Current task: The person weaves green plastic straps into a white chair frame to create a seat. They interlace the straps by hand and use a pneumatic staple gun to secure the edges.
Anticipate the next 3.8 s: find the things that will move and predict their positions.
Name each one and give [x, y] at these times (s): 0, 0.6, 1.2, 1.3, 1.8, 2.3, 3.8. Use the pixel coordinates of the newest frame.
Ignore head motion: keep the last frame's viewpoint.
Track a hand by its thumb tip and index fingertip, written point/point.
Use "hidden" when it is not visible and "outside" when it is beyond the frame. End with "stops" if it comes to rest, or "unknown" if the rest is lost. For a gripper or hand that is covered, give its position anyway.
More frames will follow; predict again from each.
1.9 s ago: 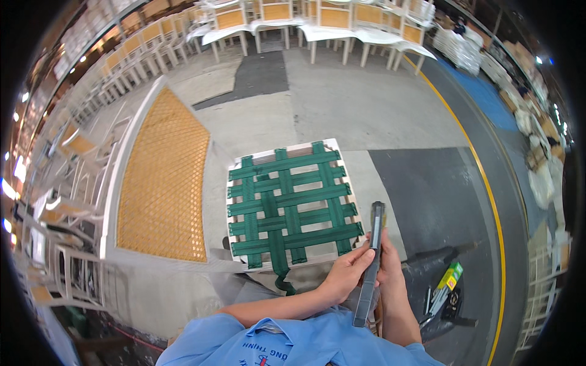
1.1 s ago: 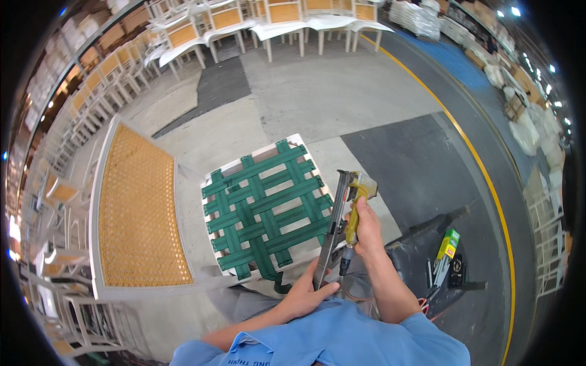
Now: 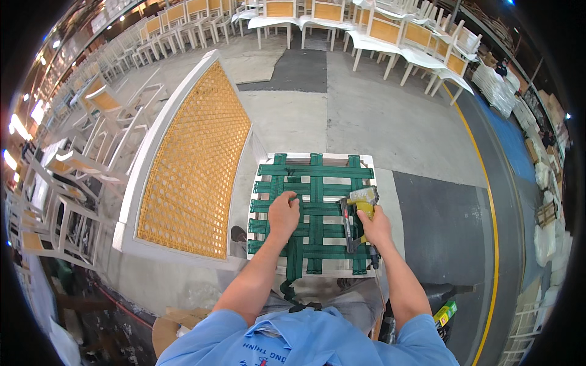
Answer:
green webbing strap: [295, 247] [297, 237] [297, 226] [298, 224] stops
left hand: [298, 200]/[293, 194] [287, 191]/[286, 189] [233, 276]/[236, 276] [236, 232]/[239, 228] [293, 177]/[294, 170] [292, 172]/[292, 165] [302, 173]/[300, 159]
right hand: [359, 212]/[372, 211] [298, 183]/[301, 186] [302, 171]/[301, 172] [302, 169]/[302, 170] [302, 173]/[303, 172] [300, 169]/[301, 167] [367, 221]/[375, 213]

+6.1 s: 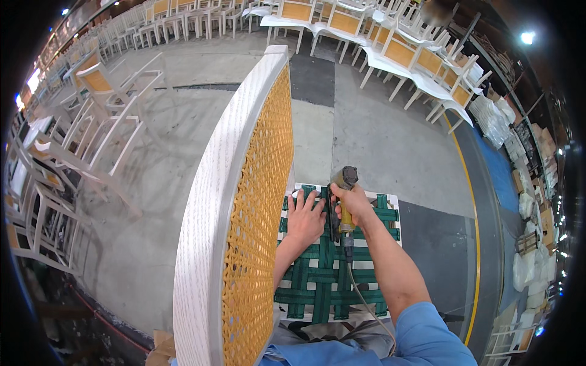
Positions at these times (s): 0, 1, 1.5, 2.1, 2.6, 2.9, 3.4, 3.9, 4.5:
yellow pneumatic staple gun: [345, 201] [349, 198] [384, 220] [389, 228] stops
green webbing strap: [325, 265] [328, 261] [327, 259] [328, 293] [328, 317] [322, 307] [321, 294] [322, 291] [318, 300]
left hand: [324, 214]/[323, 198] [320, 207]/[323, 196] [250, 290]/[255, 287] [325, 305]/[322, 301] [324, 336]/[320, 339] [317, 323]/[312, 318] [319, 294]/[328, 299] [323, 292]/[329, 295] [304, 297]/[314, 299]
right hand: [331, 184]/[334, 190] [333, 181]/[337, 187] [377, 203]/[371, 211] [395, 232]/[399, 226] [320, 304]/[310, 311] [308, 307]/[310, 307] [319, 301]/[321, 293] [327, 277]/[313, 277] [320, 268]/[310, 267]

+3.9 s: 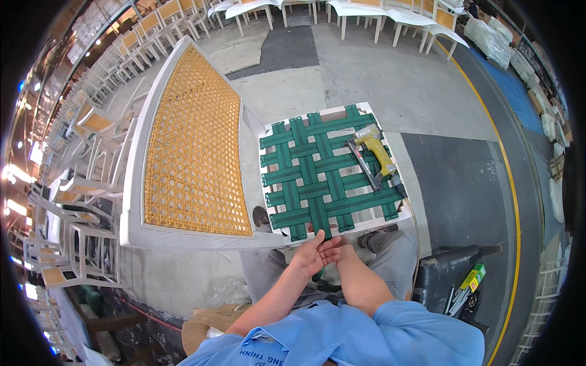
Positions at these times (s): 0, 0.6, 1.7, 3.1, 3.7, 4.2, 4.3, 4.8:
yellow pneumatic staple gun: [374, 150] [374, 150] [374, 150] [355, 248] [352, 251] [347, 254] [350, 254] [369, 258]
green webbing strap: [322, 229] [322, 240] [324, 240] [331, 227] [330, 229] [330, 227] [326, 227] [324, 251]
left hand: [321, 230]/[332, 233] [311, 241]/[322, 242] [299, 224]/[308, 220] [313, 211]/[323, 210] [313, 210]/[325, 209] [312, 209]/[327, 209] [323, 217]/[335, 219] [326, 265]/[331, 261]
right hand: [333, 218]/[318, 220] [328, 212]/[317, 212] [331, 214]/[326, 215] [339, 246]/[344, 244] [333, 251]/[341, 245] [329, 253]/[336, 248] [335, 254]/[342, 251] [352, 255]/[356, 257]

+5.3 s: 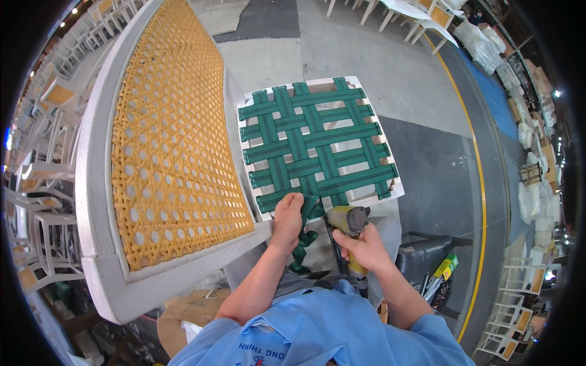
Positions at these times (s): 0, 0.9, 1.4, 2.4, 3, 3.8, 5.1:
yellow pneumatic staple gun: [352, 233] [346, 236] [446, 276] [431, 265] stops
red-handled scissors: hidden hidden [401, 312] [401, 312] [411, 320] [334, 227] [439, 311]
green webbing strap: [308, 220] [306, 223] [302, 240] [272, 234] [283, 244] [286, 235] [406, 212]
left hand: [298, 193]/[306, 199] [300, 195]/[308, 202] [300, 224]/[307, 227] [274, 209]/[281, 214] [284, 230]/[288, 234] [286, 210]/[295, 215] [400, 227]/[401, 227]
right hand: [333, 234]/[337, 231] [329, 238]/[333, 231] [449, 262]/[444, 262] [426, 290]/[428, 294] [411, 312]/[418, 309] [338, 231]/[332, 214] [409, 265]/[424, 250]

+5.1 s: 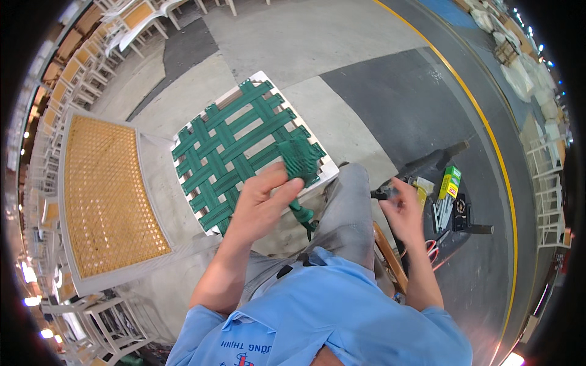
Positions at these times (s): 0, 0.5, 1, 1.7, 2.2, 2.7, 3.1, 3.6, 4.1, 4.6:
green webbing strap: [299, 165] [288, 179] [279, 188] [262, 216] [279, 205] [288, 191] [292, 191] [279, 175] stops
left hand: [296, 184]/[305, 182] [299, 217]/[288, 202] [278, 207]/[291, 201] [253, 204]/[264, 201] [267, 189]/[278, 184] [271, 168]/[279, 167] [282, 176]/[293, 174] [228, 125]/[247, 126] [232, 125]/[246, 117] [230, 124]/[242, 121]
right hand: [386, 209]/[396, 186] [293, 162]/[292, 155] [321, 188]/[299, 204] [305, 163]/[307, 155] [316, 157]/[318, 152] [285, 142]/[288, 142] [270, 158]/[276, 154] [255, 129]/[257, 120] [261, 117]/[252, 112] [249, 118]/[244, 120]

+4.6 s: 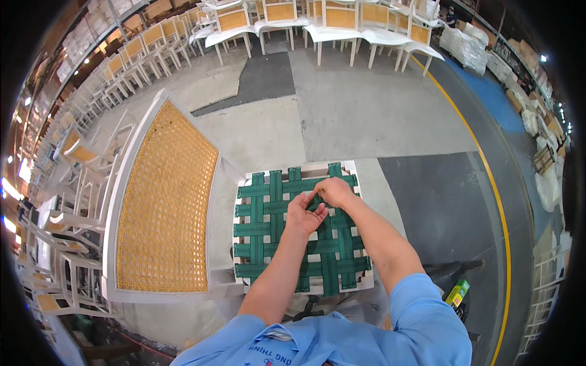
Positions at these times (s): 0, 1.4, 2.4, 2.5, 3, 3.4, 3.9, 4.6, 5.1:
yellow pneumatic staple gun: [430, 300] [430, 300] [430, 300] [430, 300] [430, 300] [430, 300] [438, 295] [346, 168] [335, 167]
green webbing strap: [328, 252] [324, 237] [326, 239] [326, 236] [324, 232] [326, 235] [325, 234] [331, 231] [332, 237]
left hand: [304, 195]/[314, 195] [314, 177]/[314, 183] [325, 192]/[318, 175] [325, 188]/[317, 171] [321, 185]/[314, 169] [322, 181]/[317, 166] [323, 181]/[316, 165] [326, 179]/[321, 164] [325, 180]/[321, 165]
right hand: [320, 194]/[314, 193] [324, 183]/[323, 177] [321, 171]/[322, 171] [320, 170]/[322, 169] [358, 172]/[356, 172] [443, 302]/[443, 305] [431, 297]/[440, 290] [335, 154]/[339, 162] [322, 156]/[327, 164]

